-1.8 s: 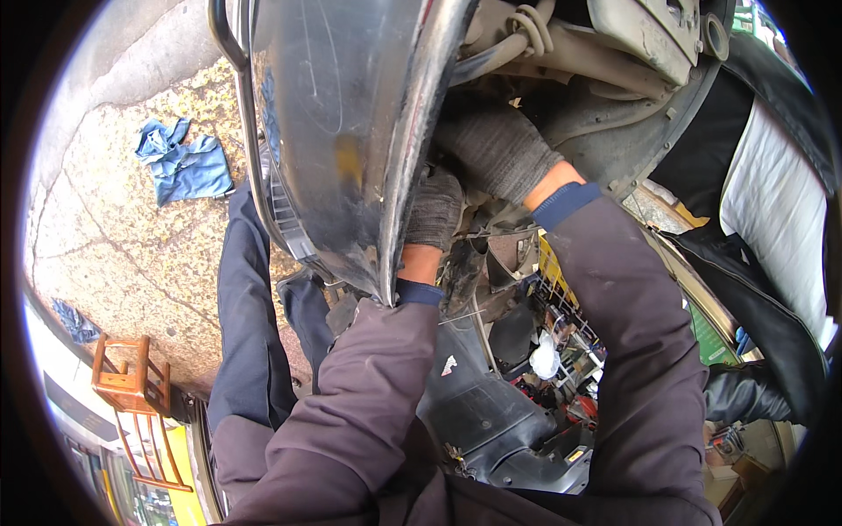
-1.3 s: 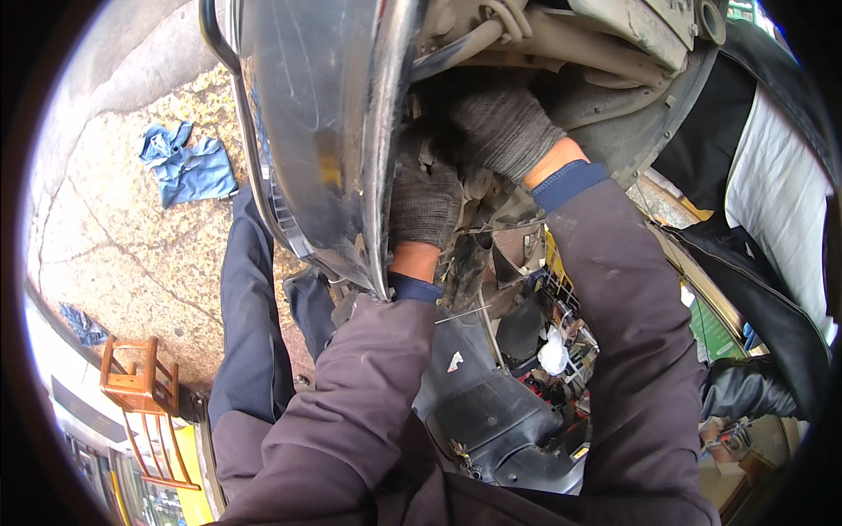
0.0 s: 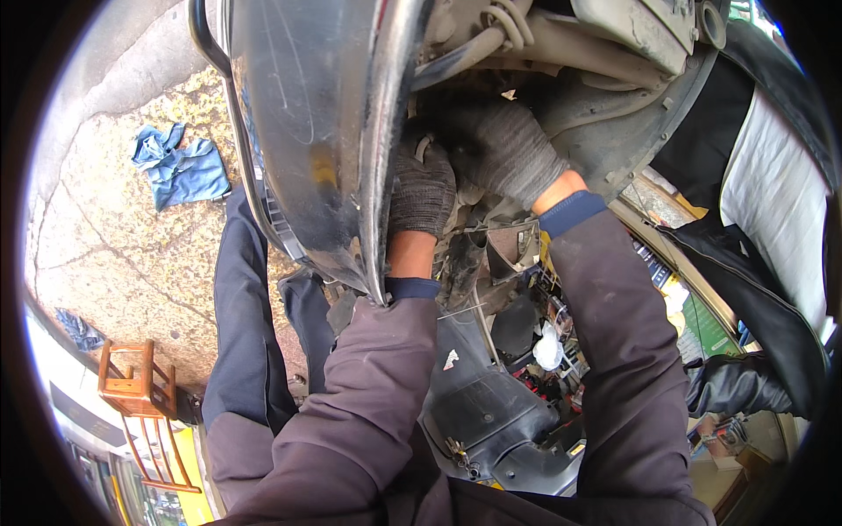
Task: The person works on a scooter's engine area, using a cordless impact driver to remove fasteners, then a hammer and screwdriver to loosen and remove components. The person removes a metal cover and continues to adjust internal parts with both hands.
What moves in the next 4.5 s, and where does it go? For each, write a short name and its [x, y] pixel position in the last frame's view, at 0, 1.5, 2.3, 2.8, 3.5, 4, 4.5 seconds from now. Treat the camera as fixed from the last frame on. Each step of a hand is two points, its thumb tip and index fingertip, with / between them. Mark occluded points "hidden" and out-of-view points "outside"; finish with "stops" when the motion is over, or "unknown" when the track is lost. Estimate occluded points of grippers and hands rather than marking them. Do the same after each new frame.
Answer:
metal carburetor with intake elbow: hidden [465, 176] [450, 173] [467, 175] [444, 162] stops
left hand: [425, 142]/[416, 125] [432, 138]/[412, 109] [469, 134]/[467, 101] [651, 64]/outside [557, 16]/outside [471, 305]/[467, 269] [394, 191]/[381, 181]
right hand: [450, 150]/[436, 127] [442, 184]/[456, 147] [420, 173]/[457, 152] [469, 189]/[471, 143] [415, 181]/[455, 146] [410, 177]/[449, 146] [418, 181]/[448, 147]

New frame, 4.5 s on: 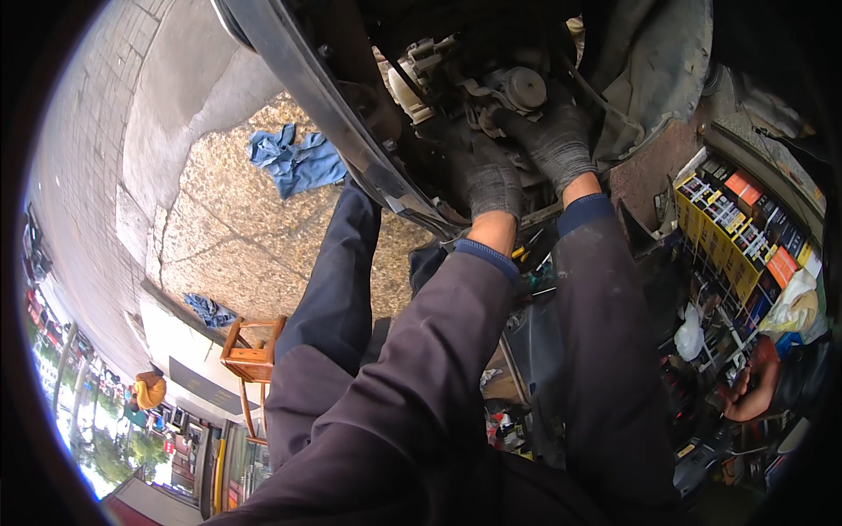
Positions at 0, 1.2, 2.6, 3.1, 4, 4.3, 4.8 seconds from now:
metal carburetor with intake elbow: [518, 91] [528, 72] [527, 67] [529, 67] hidden hidden hidden
left hand: [482, 135]/[472, 130] [499, 134]/[496, 128] [489, 111]/[494, 128] [495, 110]/[499, 129] [488, 115]/[489, 120] [481, 112]/[493, 125] [555, 86]/[545, 30]
right hand: [494, 115]/[522, 82] [498, 92]/[517, 72] [512, 86]/[514, 63] [498, 86]/[514, 68] [498, 87]/[516, 72] [498, 91]/[520, 73] [509, 87]/[524, 73]

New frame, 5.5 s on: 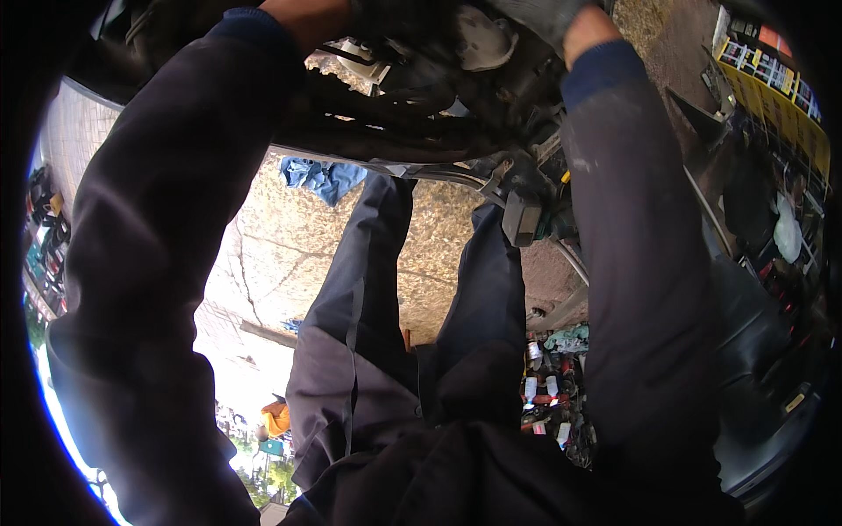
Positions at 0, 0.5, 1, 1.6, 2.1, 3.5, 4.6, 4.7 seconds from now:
yellow-handled pliers: [566, 176] [570, 171] [561, 172] [462, 111] [468, 103] [445, 109] [418, 99] [420, 99]
right hand: outside [555, 185]/[574, 174] [548, 173]/[556, 169] [467, 146]/[457, 132] [467, 134]/[468, 125] [444, 140]/[442, 97] [399, 134]/[417, 147] [407, 134]/[423, 145]

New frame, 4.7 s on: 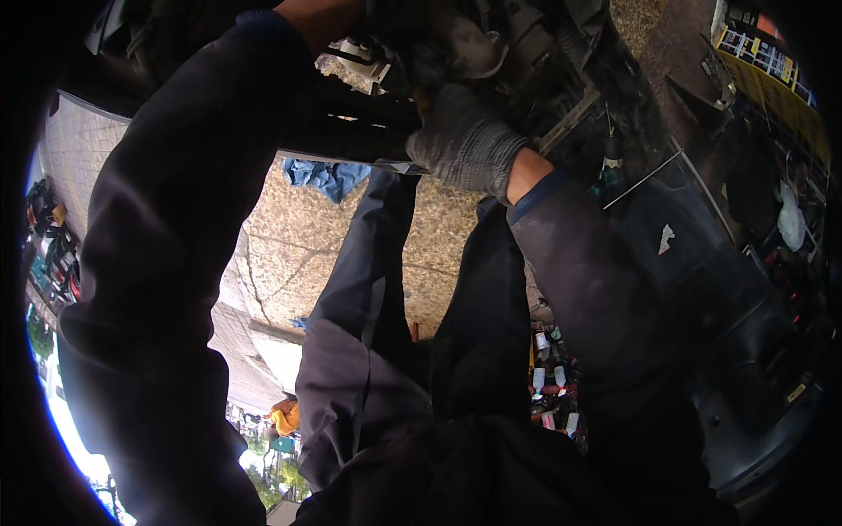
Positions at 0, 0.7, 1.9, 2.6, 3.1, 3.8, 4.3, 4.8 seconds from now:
yellow-handled pliers: [421, 99] [462, 96] hidden [561, 162] stops
left hand: [423, 9]/outside outside outside outside outside outside outside outside
right hand: [410, 132]/[426, 142] [463, 126]/[472, 110] [519, 77]/[521, 68] outside outside outside outside outside

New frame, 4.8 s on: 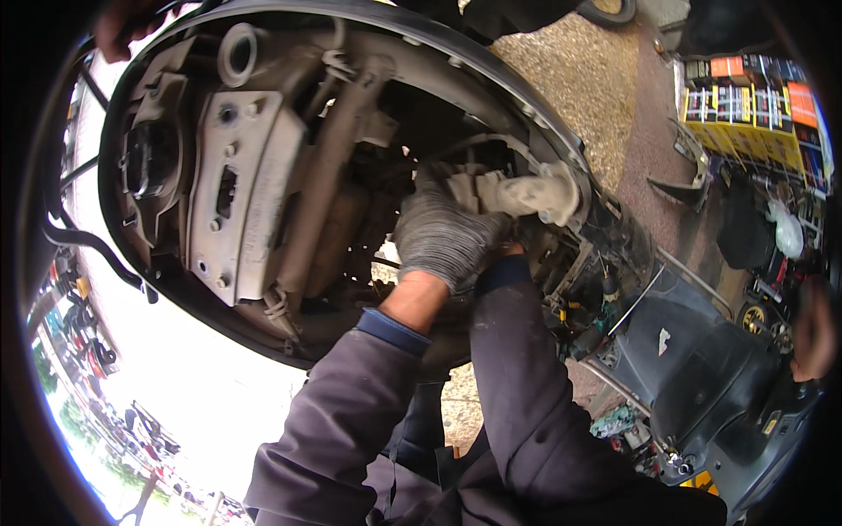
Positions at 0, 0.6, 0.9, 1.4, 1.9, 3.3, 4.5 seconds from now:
metal carburetor with intake elbow: [487, 195] [476, 175] [469, 153] [480, 149] [469, 167] [483, 189] [483, 189]
left hand: [497, 218]/[438, 174] [486, 195]/[420, 168] [478, 179]/[417, 158] [508, 164]/[425, 146] [487, 189]/[429, 162] [535, 313]/[529, 290] [547, 431]/[542, 426]
right hand: [513, 191]/[495, 188] [536, 191]/[527, 164] [514, 145]/[513, 151] [523, 144]/[515, 146] [523, 157]/[509, 171] [559, 282]/[548, 285] [530, 500]/[520, 499]

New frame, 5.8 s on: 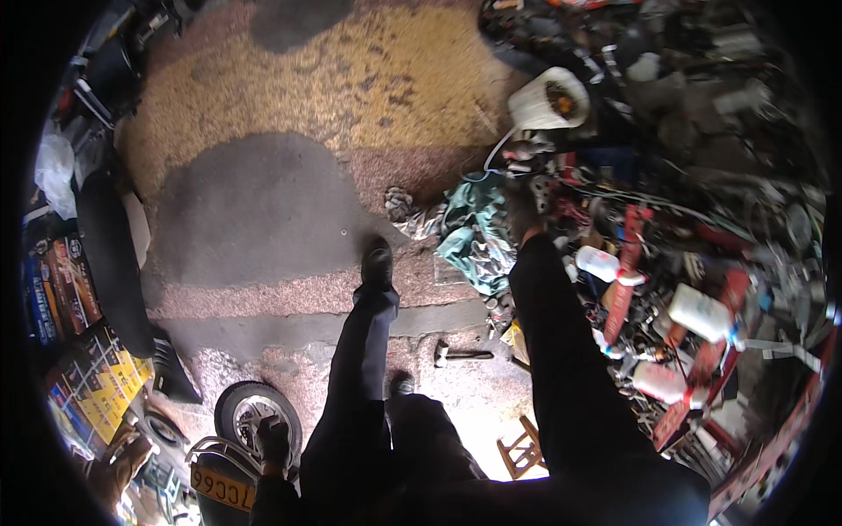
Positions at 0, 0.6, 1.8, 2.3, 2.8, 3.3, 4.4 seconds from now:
thin pale wire: [664, 203] [674, 209] hidden outside outside outside outside
left hand: [282, 428]/[278, 421] [284, 409]/[281, 401] unknown
right hand: [494, 187]/[495, 180] [609, 184]/[609, 184] outside outside outside outside outside

